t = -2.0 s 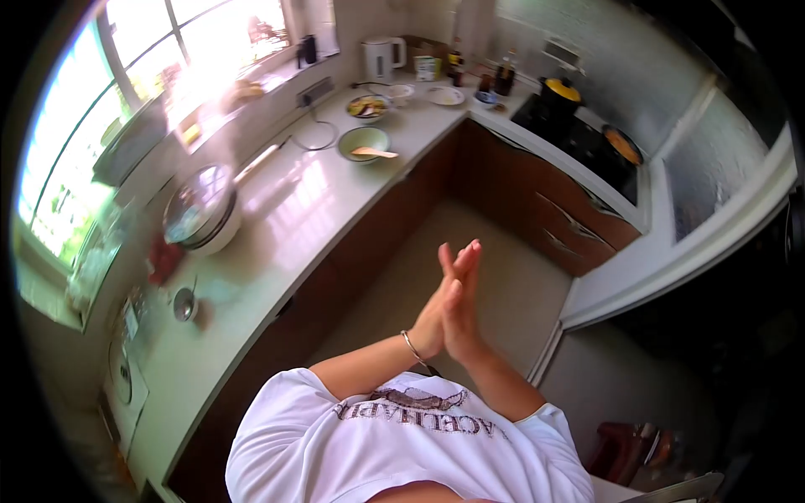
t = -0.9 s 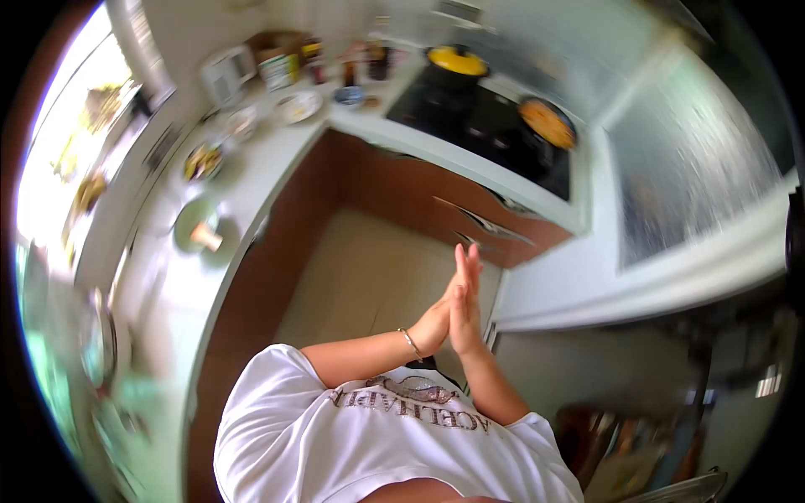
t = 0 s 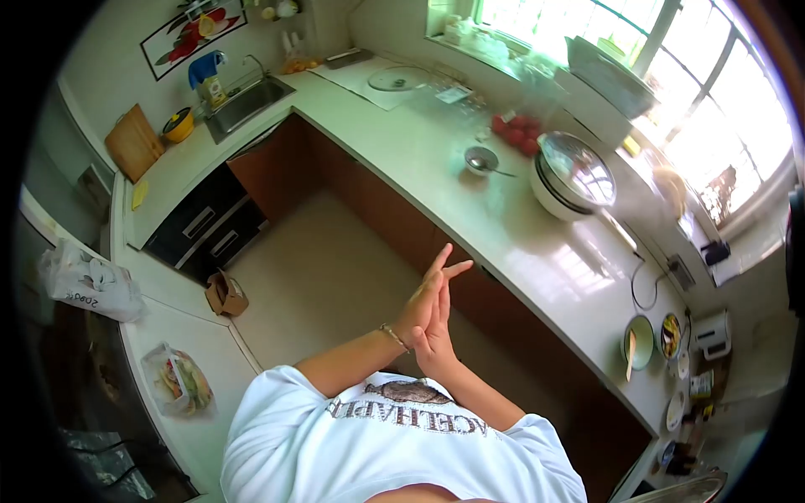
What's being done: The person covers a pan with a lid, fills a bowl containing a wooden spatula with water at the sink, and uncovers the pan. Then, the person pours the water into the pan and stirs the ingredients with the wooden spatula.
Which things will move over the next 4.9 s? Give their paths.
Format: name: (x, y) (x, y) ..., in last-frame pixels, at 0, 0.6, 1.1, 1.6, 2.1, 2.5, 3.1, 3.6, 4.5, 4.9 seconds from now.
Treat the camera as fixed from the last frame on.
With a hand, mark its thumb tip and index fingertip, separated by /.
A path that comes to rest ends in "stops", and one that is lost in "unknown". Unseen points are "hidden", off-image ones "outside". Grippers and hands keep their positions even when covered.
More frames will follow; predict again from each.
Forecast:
glass pan lid: (398, 79) (398, 79) (400, 79) (393, 75) (411, 73) (460, 258) outside hidden hidden outside
left hand: (444, 276)/(471, 268) (392, 112)/(392, 109) (382, 85)/(382, 96) (372, 82)/(372, 78) (366, 72)/(383, 67) (408, 192)/(450, 205) outside outside outside outside
right hand: (416, 327)/(441, 277) (374, 127)/(377, 113) (419, 117)/(418, 121) (402, 113)/(399, 117) (437, 78)/(431, 68) (484, 283)/(480, 251) outside unknown

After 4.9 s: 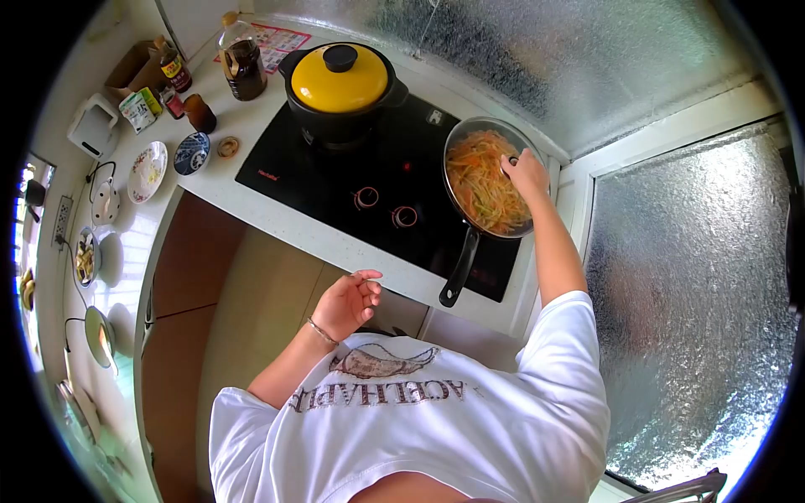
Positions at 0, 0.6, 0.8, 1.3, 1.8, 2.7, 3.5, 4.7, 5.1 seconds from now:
left hand: (358, 275)/(380, 276) (365, 282)/(385, 282) (369, 289)/(389, 289) (381, 328)/(394, 328) (306, 413)/(317, 429) (156, 444)/(161, 448) (132, 375)/(133, 379) (109, 356)/(118, 348) (108, 357)/(118, 350)
right hand: (506, 157)/(526, 160) (500, 160)/(522, 161) (525, 149)/(541, 154) (436, 331)/(447, 327) (334, 409)/(344, 401) (165, 451)/(166, 445) (107, 339)/(110, 332) unknown

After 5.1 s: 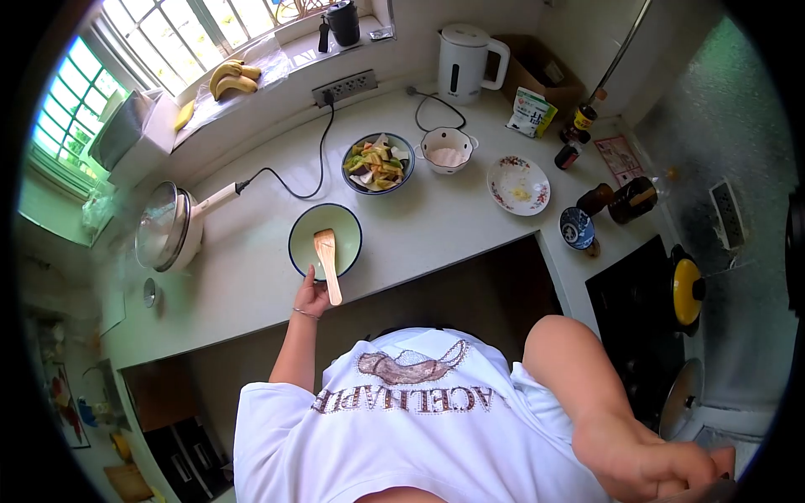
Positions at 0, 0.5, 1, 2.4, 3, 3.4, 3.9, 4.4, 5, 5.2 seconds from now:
green enamel bowl: (324, 241) (324, 248) (326, 267) (206, 438) (166, 446) (129, 420) (114, 416) (106, 408) (103, 396) (102, 397)
wooden spatula: (328, 264) (329, 271) (332, 289) (227, 445) (180, 449) (133, 421) (118, 416) (111, 409) (107, 395) (105, 395)
left hand: (311, 266)/(326, 269) (312, 272)/(325, 273) (315, 291)/(326, 289) (222, 455)/(223, 443) (180, 457)/(181, 450) (140, 430)/(144, 425) (121, 424)/(123, 420) (110, 416)/(112, 413) (107, 418)/(103, 419) (109, 418)/(107, 419)

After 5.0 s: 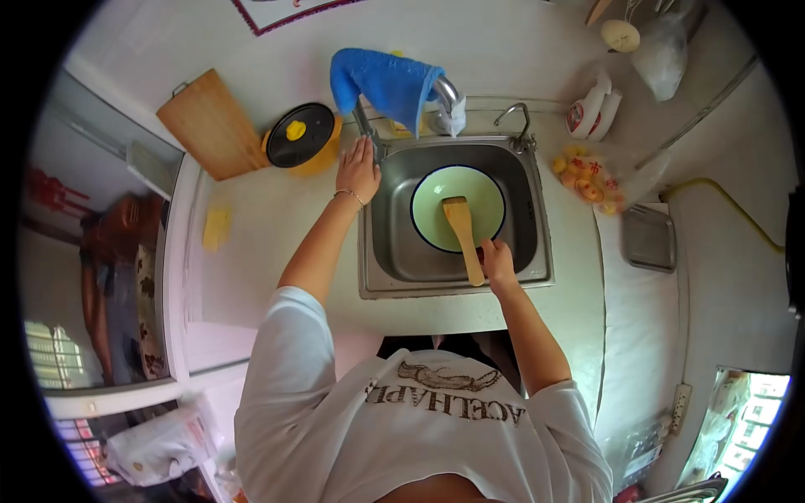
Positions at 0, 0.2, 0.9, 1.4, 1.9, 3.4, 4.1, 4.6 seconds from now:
green enamel bowl: (458, 209) (455, 192) (453, 177) (452, 179) (449, 174) (542, 464) outside outside
wooden spatula: (464, 238) (461, 222) (458, 206) (458, 209) (453, 203) (518, 474) outside outside
chrome faucet handle: (370, 145) (370, 142) (365, 144) (363, 144) hidden (405, 325) hidden hidden
left hand: (376, 164)/(370, 138) (378, 165)/(371, 143) (378, 178)/(370, 150) (376, 181)/(370, 151) unknown
right hand: (483, 240)/(478, 250) (483, 223)/(477, 235) (477, 207)/(470, 216) (476, 211)/(469, 219) (471, 204)/(463, 213) (519, 489)/(516, 479) outside outside

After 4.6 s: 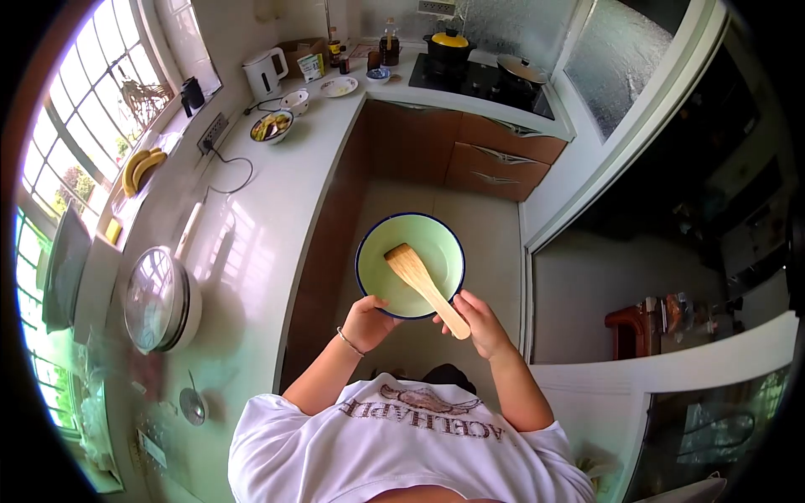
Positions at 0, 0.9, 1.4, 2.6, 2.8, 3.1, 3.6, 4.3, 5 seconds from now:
green enamel bowl: (410, 265) (390, 107) (345, 104) (321, 114) stops
wooden spatula: (426, 289) (403, 112) (356, 106) (333, 114) stops
left hand: (386, 301)/(405, 284) (385, 124)/(389, 120) (343, 118)/(346, 116) (323, 127)/(324, 126) (319, 121)/(321, 122) (315, 115)/(320, 116) (312, 123)/(327, 121) (392, 111)/(389, 117) (476, 95)/(474, 98)
right hand: (458, 297)/(444, 302) (421, 104)/(417, 113) (367, 97)/(366, 105) (343, 104)/(344, 110) (343, 105)/(343, 111) (343, 107)/(344, 112) (348, 103)/(350, 109) (440, 83)/(436, 84) (533, 93)/(528, 95)

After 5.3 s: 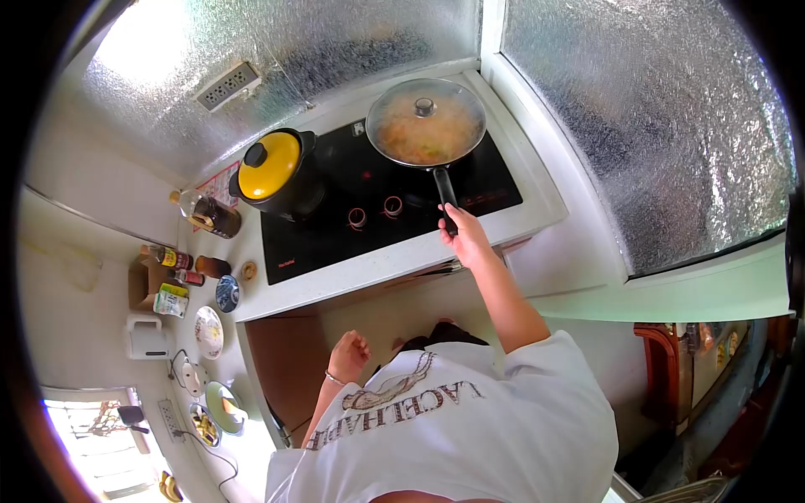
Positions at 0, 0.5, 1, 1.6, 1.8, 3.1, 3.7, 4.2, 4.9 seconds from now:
left hand: (355, 331)/(358, 339) (338, 330)/(342, 336) (336, 326)/(339, 332) (329, 318)/(329, 327) (314, 311)/(320, 331) (263, 334)/(256, 302) (260, 341)/(256, 311) (243, 329)/(245, 300) (314, 303)/(317, 266)
right hand: (451, 205)/(444, 210) (461, 206)/(458, 212) (456, 208)/(453, 215) (481, 248)/(465, 254) (419, 287)/(413, 294) (252, 320)/(247, 289) (240, 316)/(239, 290) (251, 345)/(236, 312) (298, 254)/(303, 221)

